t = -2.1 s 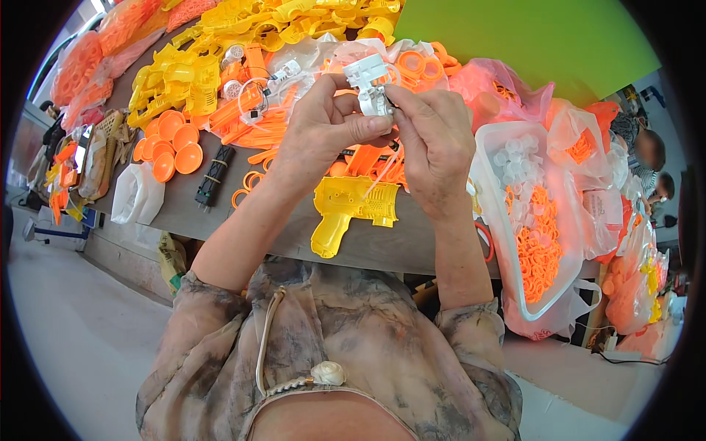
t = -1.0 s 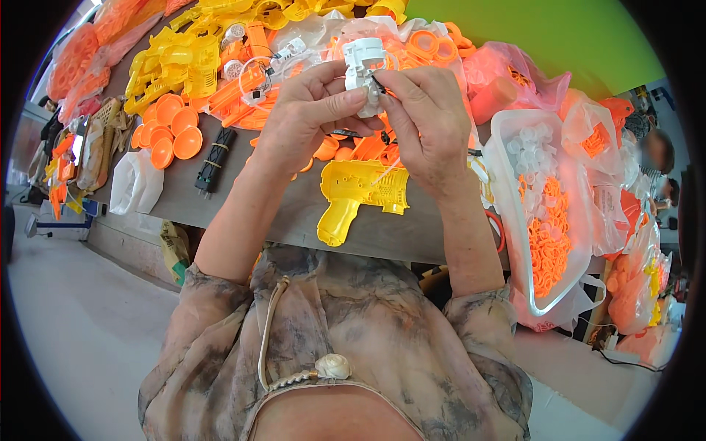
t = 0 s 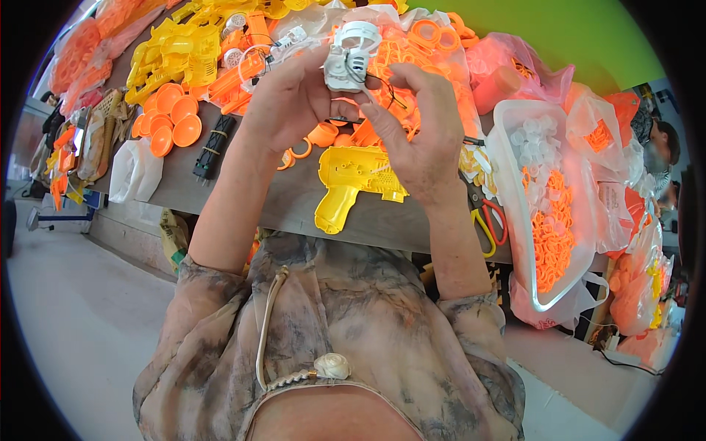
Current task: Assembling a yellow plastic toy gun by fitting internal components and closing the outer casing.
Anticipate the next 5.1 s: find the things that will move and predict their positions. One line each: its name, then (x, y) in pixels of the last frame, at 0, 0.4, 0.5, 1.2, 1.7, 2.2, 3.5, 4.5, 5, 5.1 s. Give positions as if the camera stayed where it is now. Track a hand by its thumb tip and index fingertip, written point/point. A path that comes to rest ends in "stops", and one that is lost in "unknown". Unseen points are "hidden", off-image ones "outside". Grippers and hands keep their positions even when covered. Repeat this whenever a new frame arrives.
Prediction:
white motor mechanism with tube: (351, 57) (337, 52) (334, 50) (319, 46) (336, 53) hidden (365, 143) (376, 144) (411, 141) (408, 143)
yellow toy gun casing half: (356, 176) (356, 176) (356, 176) (356, 176) (356, 176) (356, 176) (356, 176) (367, 197) (370, 204) (371, 206)
orange battery compartment: (368, 129) (374, 125) (374, 126) (362, 123) hidden hidden (334, 156) stops
left hand: (331, 52)/(361, 53) (320, 45)/(343, 55) (318, 42)/(341, 51) (307, 41)/(334, 50) (327, 41)/(343, 53) outside (369, 153)/(373, 148) (381, 157)/(382, 153) (410, 162)/(405, 144) (407, 161)/(400, 137)
right hand: (370, 107)/(394, 69) (405, 109)/(413, 84) (404, 110)/(406, 89) (307, 170)/(299, 158) (345, 119)/(364, 104) (393, 7)/(389, 12) (389, 170)/(397, 179) (394, 171)/(402, 181) (398, 169)/(401, 163) (395, 173)/(401, 163)

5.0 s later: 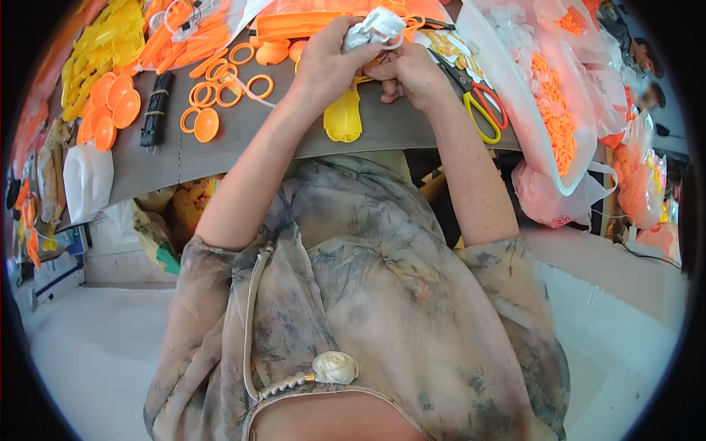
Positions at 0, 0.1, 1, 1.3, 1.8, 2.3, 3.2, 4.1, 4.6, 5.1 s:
white motor mechanism with tube: (373, 31) (370, 34) (360, 37) (354, 36) (371, 44) (374, 53) (349, 55) (339, 58) stops
yellow toy gun casing half: (345, 101) (347, 102) (341, 91) (312, 82) stops
orange battery compartment: (292, 28) (292, 28) (292, 28) (292, 28) (292, 28) (302, 30) (277, 80) (273, 71) (268, 78) (270, 114)
left hand: (379, 50)/(366, 38) (374, 50)/(360, 33) (364, 49)/(354, 39) (360, 52)/(351, 37) (338, 112)/(337, 84) (283, 44)/(285, 23) (293, 94)/(293, 58) (287, 78)/(277, 61) (285, 79)/(274, 71) (302, 74)/(284, 67)
right hand: (367, 67)/(368, 62) (364, 72)/(368, 62) (368, 97)/(359, 69) (371, 45)/(374, 22) (390, 32)/(379, 18) (398, 42)/(385, 27) (368, 53)/(369, 39) (357, 57)/(358, 42) (354, 56)/(356, 41) (360, 54)/(358, 42)

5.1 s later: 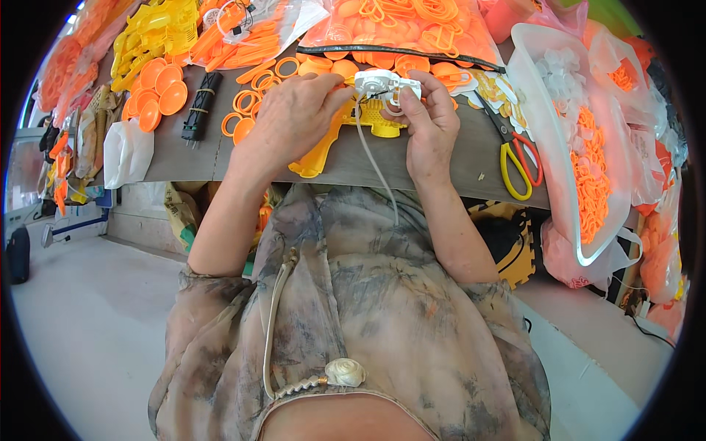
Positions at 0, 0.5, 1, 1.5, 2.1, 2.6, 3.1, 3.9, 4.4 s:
white motor mechanism with tube: (386, 87) (382, 88) (381, 89) (381, 89) (380, 88) (376, 91) (371, 89) stops
orange battery compartment: (309, 138) (321, 136) (327, 138) (326, 134) (325, 136) (323, 138) (304, 176) stops
left hand: (347, 100)/(332, 88) (326, 110)/(328, 85) (333, 113)/(336, 86) (327, 117)/(329, 89) (321, 119)/(325, 91) (320, 121)/(325, 95) (349, 113)/(339, 85) (351, 122)/(351, 118) (342, 117)/(349, 100)

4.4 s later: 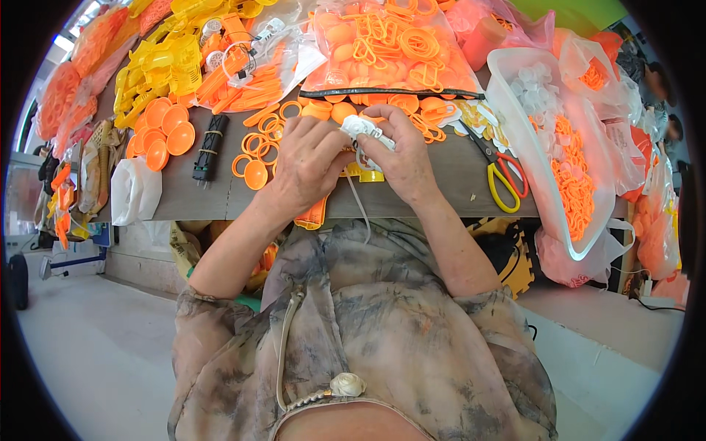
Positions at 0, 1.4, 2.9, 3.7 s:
white motor mechanism with tube: (366, 135) (361, 156) (327, 114) (319, 110)
yellow toy gun casing half: (360, 171) (381, 165) (347, 125) (337, 124)
orange battery compartment: (312, 209) (319, 211) (303, 184) (298, 181)
left hand: (342, 157)/(348, 142) (334, 159)/(349, 128) (321, 142)/(321, 101) (316, 141)/(315, 105)
right hand: (362, 139)/(366, 116) (371, 193)/(367, 125) (345, 156)/(346, 88) (337, 151)/(345, 85)

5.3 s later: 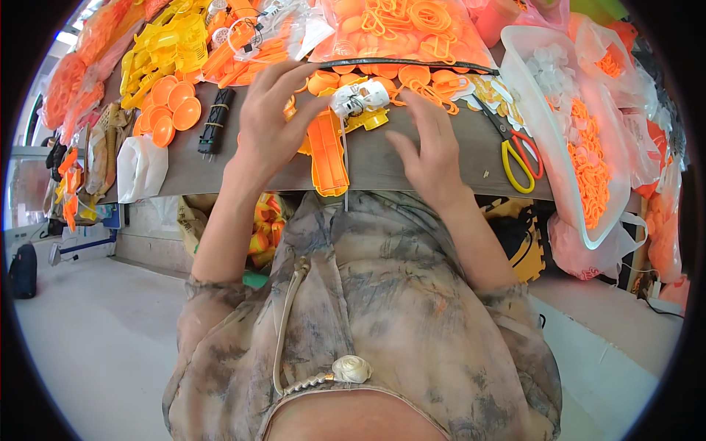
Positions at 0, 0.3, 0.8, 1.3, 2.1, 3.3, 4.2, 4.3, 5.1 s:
scissors with yellow and red handles: (512, 146) (512, 146) (512, 146) (508, 143) (411, 235) (437, 217) (510, 151) stops
short clear tube offcut: hidden hidden hidden hidden (370, 234) (349, 231) hidden hidden hidden
left hand: (336, 111)/(333, 72) (330, 143)/(332, 108) (324, 131)/(326, 98) (365, 212)/(370, 195) (370, 209)/(383, 195) (345, 220)/(350, 205) (358, 195)/(366, 176) (364, 196)/(373, 175) (394, 164)/(396, 156)
right hand: (386, 136)/(395, 97) (347, 230)/(338, 208) (406, 252)/(398, 228) (523, 164)/(522, 142) (401, 257)/(398, 214) (424, 237)/(429, 197) (370, 194)/(373, 178) (373, 193)/(374, 179) (541, 67)/(541, 68)

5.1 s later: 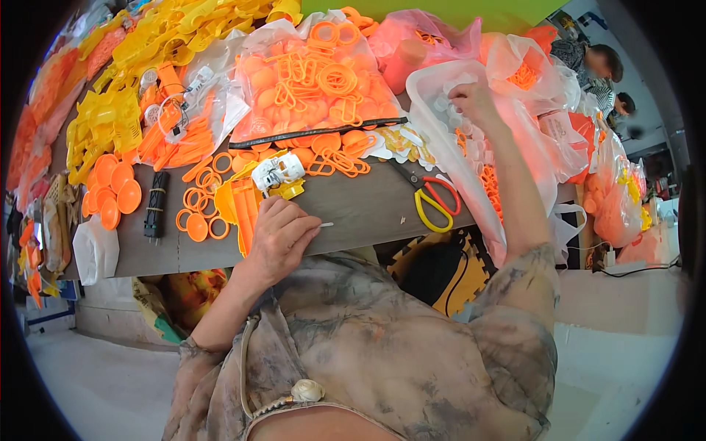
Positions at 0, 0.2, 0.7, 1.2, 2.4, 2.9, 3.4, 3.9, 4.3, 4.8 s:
translucent round plastic cap: hidden hidden (365, 158) (306, 192) (291, 210) (286, 215) (291, 224) (299, 240) (288, 192) (286, 193)
left hand: (316, 230)/(316, 224) (312, 230)/(310, 223) (290, 199)/(290, 198) (286, 207)/(287, 202) (280, 211)/(281, 207) (275, 221)/(279, 216) (296, 241)/(285, 209) (305, 247)/(303, 226) (290, 204)/(288, 178) (285, 206)/(286, 181)
right hand: (450, 100)/(451, 100) (440, 106)/(442, 104) (380, 158)/(365, 157) (325, 191)/(308, 185) (303, 216)/(301, 210) (298, 224)/(298, 218) (306, 233)/(301, 225) (308, 235)/(307, 233) (349, 208)/(344, 208) (295, 190)/(299, 187)

